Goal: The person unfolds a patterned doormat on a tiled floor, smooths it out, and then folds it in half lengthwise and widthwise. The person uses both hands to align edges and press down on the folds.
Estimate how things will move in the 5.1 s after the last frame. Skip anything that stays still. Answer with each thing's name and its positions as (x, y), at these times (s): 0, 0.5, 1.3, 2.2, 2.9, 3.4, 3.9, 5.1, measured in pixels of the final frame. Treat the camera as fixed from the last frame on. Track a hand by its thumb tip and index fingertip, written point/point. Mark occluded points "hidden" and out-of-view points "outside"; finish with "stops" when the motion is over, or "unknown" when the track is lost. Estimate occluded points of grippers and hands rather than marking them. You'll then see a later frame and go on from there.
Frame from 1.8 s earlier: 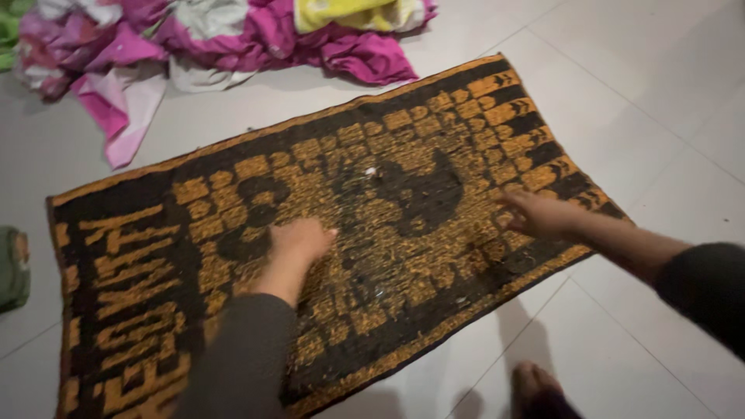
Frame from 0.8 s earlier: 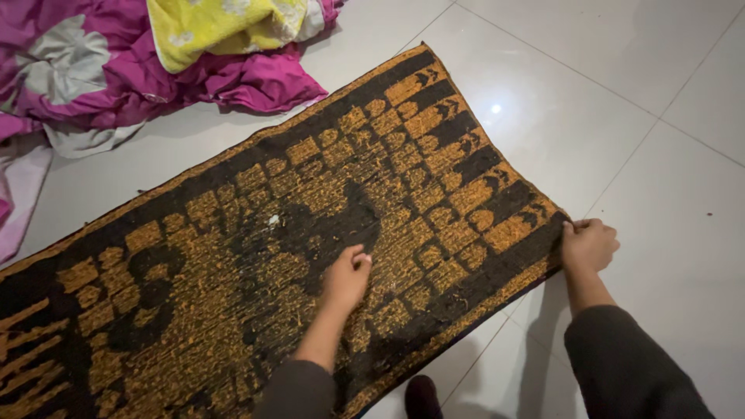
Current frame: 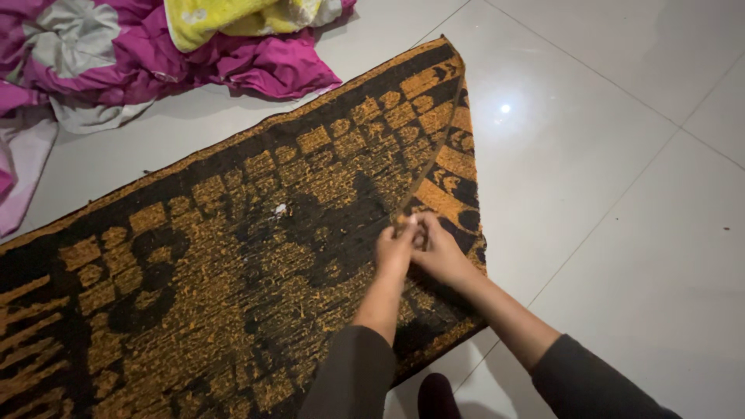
black and orange patterned doormat: (256, 262) (246, 250) (230, 281) (180, 348) (176, 336) (123, 381) (75, 405) outside
left hand: (408, 222)/(408, 227) (393, 254)/(393, 246) (325, 270)/(330, 267) outside outside outside outside outside
right hand: (405, 244)/(408, 227) (427, 146)/(431, 139) (405, 113)/(421, 109) (158, 227)/(168, 222) (179, 202)/(182, 189) (30, 141)/(13, 132) outside outside

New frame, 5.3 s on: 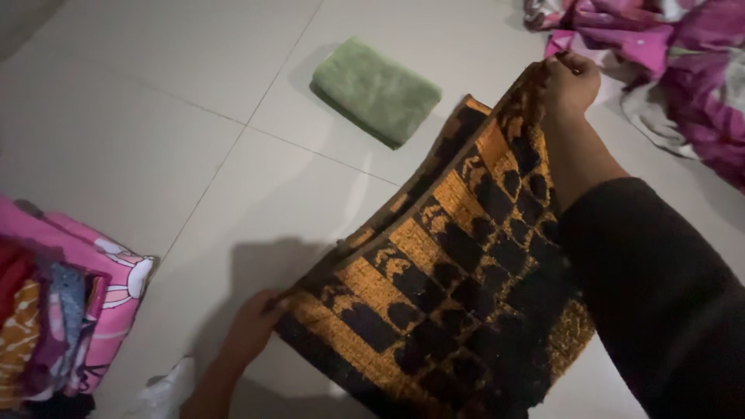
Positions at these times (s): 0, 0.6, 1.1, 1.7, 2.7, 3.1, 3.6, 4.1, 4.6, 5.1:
black and orange patterned doormat: (454, 274) (466, 243) (490, 239) (487, 269) (502, 297) (511, 300) (520, 297) (523, 303) (532, 304) (546, 297)
left hand: (284, 305)/(287, 301) (277, 285)/(276, 283) (285, 290)/(277, 283) (266, 323)/(253, 314) (454, 294)/(448, 256) (455, 293)/(447, 256) (539, 354)/(520, 304) (472, 319)/(470, 281) (477, 323)/(477, 282) (474, 282)/(464, 261)
right hand: (552, 59)/(563, 57) (459, 101)/(463, 80) (321, 328)/(315, 316) (380, 349)/(377, 330) (562, 418)/(547, 409) outside/(531, 411) (564, 404)/(598, 405) outside (703, 416)/(723, 417) outside

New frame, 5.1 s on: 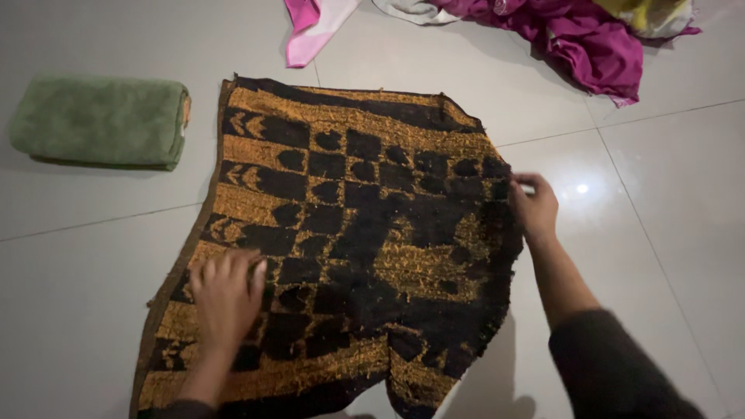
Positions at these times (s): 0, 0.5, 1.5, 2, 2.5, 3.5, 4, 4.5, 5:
black and orange patterned doormat: (338, 239) (338, 241) (344, 293) (347, 276) (337, 277) (321, 216) (329, 236) stops
left hand: (265, 266)/(252, 251) (262, 212)/(240, 182) (250, 204)/(232, 175) (215, 166)/(206, 152) (206, 166)/(197, 156) (280, 159)/(260, 130) (301, 238)/(274, 197) (377, 287)/(347, 233) (483, 375)/(477, 324)
right hand: (513, 185)/(517, 181) (467, 155)/(467, 133) (480, 204)/(479, 201) (488, 139)/(483, 128) (489, 151)/(488, 141) (439, 216)/(452, 174) (492, 288)/(480, 240) (487, 340)/(475, 283) outside/(482, 362)

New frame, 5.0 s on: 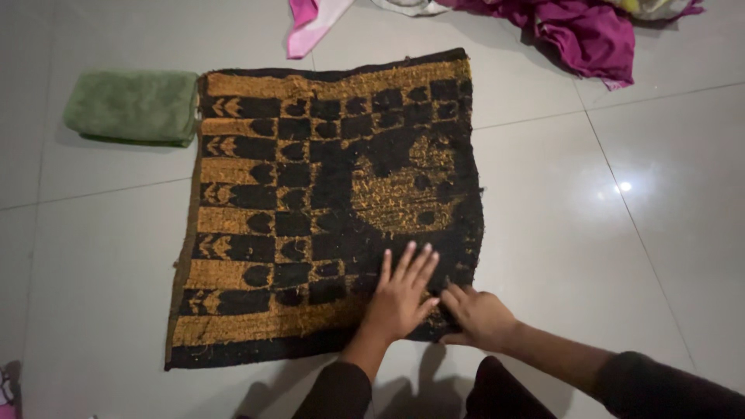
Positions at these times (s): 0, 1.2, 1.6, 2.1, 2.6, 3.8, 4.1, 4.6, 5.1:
black and orange patterned doormat: (332, 209) (332, 198) (338, 197) (352, 200) (345, 216) stops
left hand: (441, 297)/(435, 250) (396, 243)/(409, 251) (348, 267)/(335, 244) (350, 303)/(312, 265) (280, 333)/(229, 306) (279, 312)/(230, 291) (282, 243)/(244, 218) (256, 209)/(226, 186) (254, 204)/(225, 182)
right hand: (446, 346)/(450, 296) (419, 282)/(429, 265) (490, 293)/(486, 276) (574, 308)/(562, 304) (442, 317)/(444, 266) (421, 286)/(430, 238) (366, 224)/(370, 175) (276, 128)/(279, 93) (322, 102)/(338, 63)

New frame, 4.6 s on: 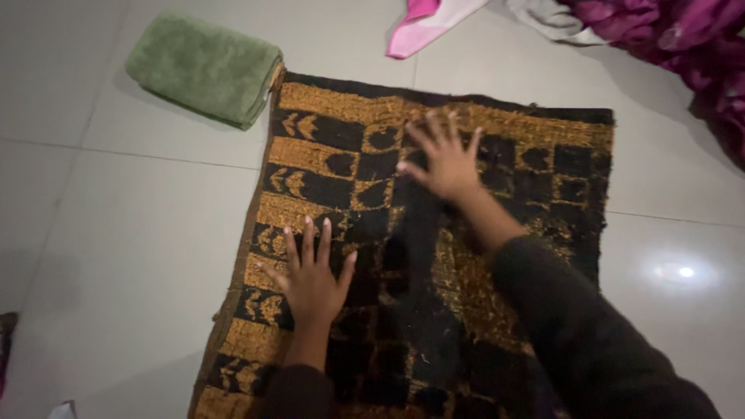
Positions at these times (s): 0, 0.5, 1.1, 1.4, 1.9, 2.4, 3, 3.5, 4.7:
left hand: (353, 257)/(325, 221) (351, 250)/(324, 215) (350, 220)/(324, 200) (377, 140)/(362, 105) (364, 125)/(338, 90) (404, 262)/(376, 215) (424, 311)/(397, 259) (413, 369)/(389, 320) outside
right hand: (397, 166)/(409, 123) (457, 144)/(487, 99) (538, 160)/(574, 133) (534, 168)/(565, 142) (537, 170)/(567, 142) (549, 175)/(587, 145) (481, 289)/(506, 238) (491, 365)/(512, 311) outside

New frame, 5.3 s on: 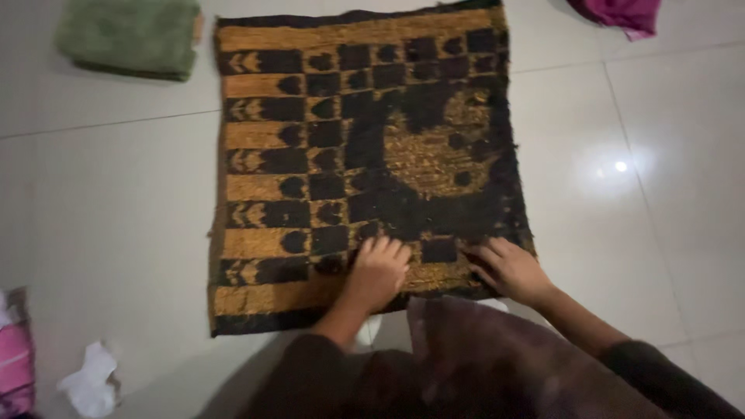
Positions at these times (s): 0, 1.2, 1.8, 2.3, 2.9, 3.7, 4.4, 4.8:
black and orange patterned doormat: (367, 163) (339, 158) (343, 148) (347, 139) (364, 132) (376, 111) (366, 122) (364, 115)
left hand: (407, 265)/(405, 251) (486, 287)/(486, 253) (463, 189)/(458, 184) (458, 177)/(450, 170) (370, 206)/(364, 183) (233, 169)/(229, 152) (196, 75)/(182, 78) (163, 8)/(179, 26)
right hand: (476, 271)/(470, 249) (523, 270)/(524, 257) (518, 172)/(516, 161) (465, 176)/(463, 160) (485, 128)/(494, 122) (513, 105)/(520, 96) (551, 37)/(554, 38) outside

